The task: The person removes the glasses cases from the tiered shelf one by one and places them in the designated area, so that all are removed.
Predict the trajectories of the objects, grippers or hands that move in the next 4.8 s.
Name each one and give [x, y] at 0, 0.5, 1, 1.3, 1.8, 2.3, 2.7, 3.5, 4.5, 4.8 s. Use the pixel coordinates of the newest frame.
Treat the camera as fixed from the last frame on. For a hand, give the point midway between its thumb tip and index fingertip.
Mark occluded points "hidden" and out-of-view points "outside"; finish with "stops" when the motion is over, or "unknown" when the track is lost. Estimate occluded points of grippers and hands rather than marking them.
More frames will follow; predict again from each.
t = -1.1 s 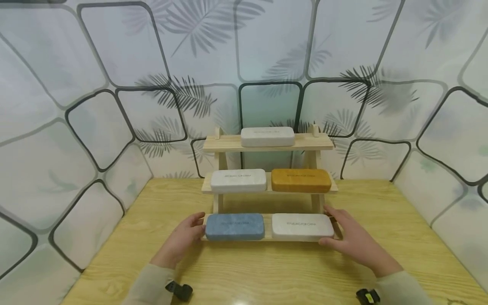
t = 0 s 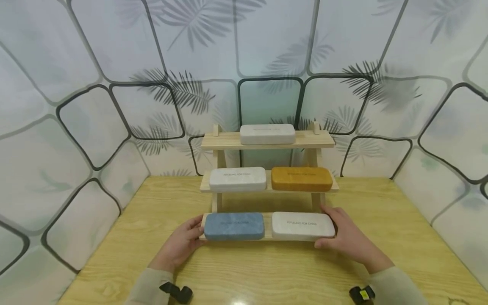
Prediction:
white glasses case: [303, 225] [302, 225] [305, 227] [308, 230] [319, 224] [328, 222] [342, 219] [361, 214] [357, 201] [355, 199]
right hand: [317, 222] [313, 224] [316, 222] [318, 224] [328, 220] [337, 218] [351, 215] [372, 210] [368, 200] [366, 196]

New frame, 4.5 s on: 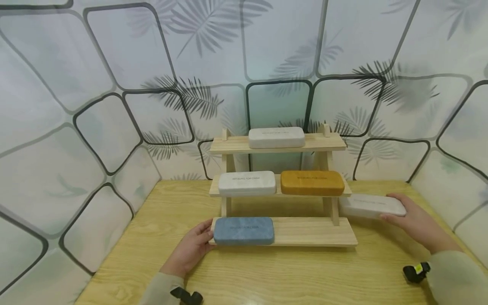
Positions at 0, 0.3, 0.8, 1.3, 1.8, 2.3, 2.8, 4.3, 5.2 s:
white glasses case: [371, 206] [369, 203] [365, 202] [365, 197] [364, 195] stops
right hand: [383, 204] [381, 200] [375, 199] [380, 194] [379, 192] [379, 191] [383, 189] [380, 200] [348, 216]

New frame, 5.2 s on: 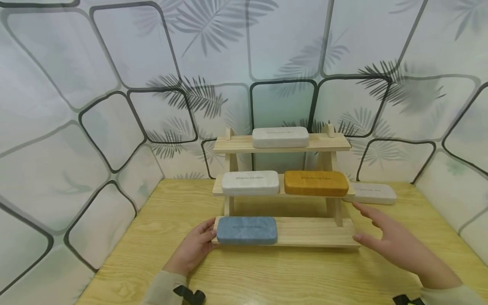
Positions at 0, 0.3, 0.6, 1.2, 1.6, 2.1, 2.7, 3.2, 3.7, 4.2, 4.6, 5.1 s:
right hand: [352, 217] [335, 225] [320, 228] [298, 233] [283, 230] [273, 226] [264, 224] [259, 224] stops

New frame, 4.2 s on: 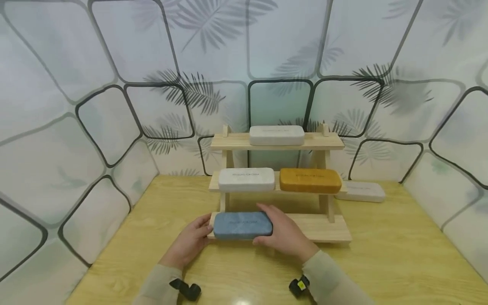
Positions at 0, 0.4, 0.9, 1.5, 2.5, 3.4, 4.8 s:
blue glasses case: [243, 225] [244, 226] [243, 226] [244, 227] [250, 227] [285, 227] [353, 219]
right hand: [255, 222] [254, 220] [255, 223] [254, 226] [259, 223] [293, 222] [362, 216]

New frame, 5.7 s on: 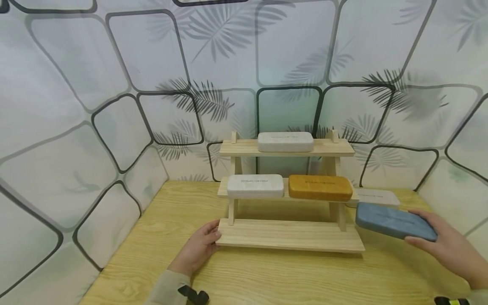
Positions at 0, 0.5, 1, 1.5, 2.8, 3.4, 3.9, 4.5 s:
blue glasses case: [395, 222] [386, 220] [383, 222] [387, 220] [384, 212] [394, 212] stops
right hand: [406, 220] [390, 217] [386, 217] [390, 213] [391, 208] [394, 203] [388, 195] [368, 186]

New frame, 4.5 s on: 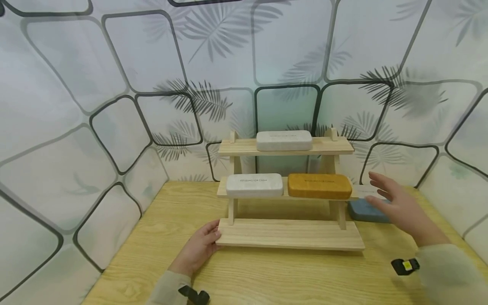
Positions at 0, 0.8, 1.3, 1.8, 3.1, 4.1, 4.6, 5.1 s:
orange glasses case: [319, 186] [319, 186] [319, 186] [319, 186] [318, 185] [322, 193] [332, 203] [347, 207]
right hand: [367, 184] [338, 184] [331, 182] [327, 183] [324, 182] [327, 194] [336, 204] [351, 208]

